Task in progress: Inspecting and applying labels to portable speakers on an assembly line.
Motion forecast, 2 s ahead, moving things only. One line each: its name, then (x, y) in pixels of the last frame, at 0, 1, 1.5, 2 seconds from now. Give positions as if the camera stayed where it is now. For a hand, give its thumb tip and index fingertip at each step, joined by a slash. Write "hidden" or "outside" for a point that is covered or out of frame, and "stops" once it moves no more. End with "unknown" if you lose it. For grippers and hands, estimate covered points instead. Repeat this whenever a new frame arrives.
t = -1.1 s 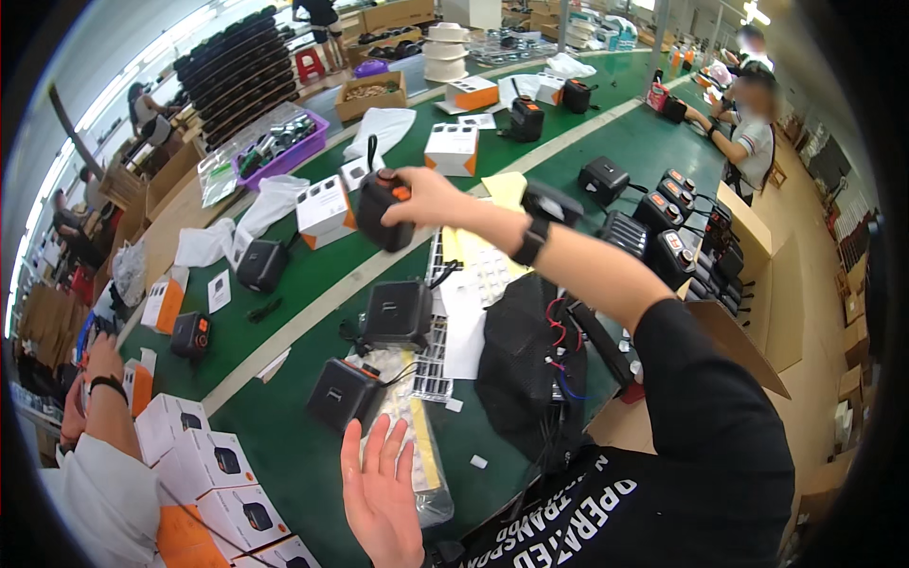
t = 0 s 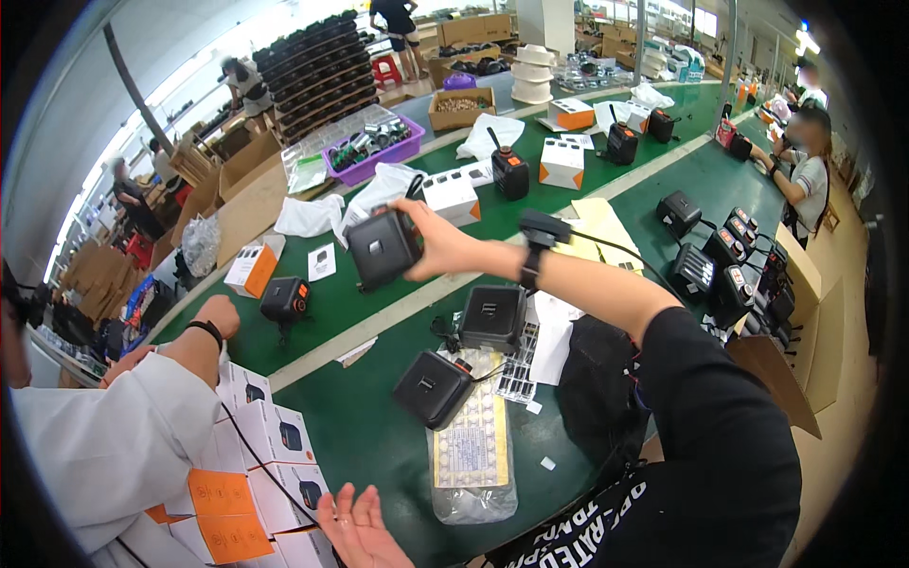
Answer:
black portable speaker with white label: (384, 247) (716, 381) (643, 380) (656, 369)
left hand: (341, 522)/(329, 492) (587, 414)/(533, 366) (483, 384)/(537, 361) (477, 385)/(534, 362)
right hand: (411, 275)/(392, 204) (648, 452)/(604, 316) (648, 428)/(618, 280) (615, 427)/(594, 302)

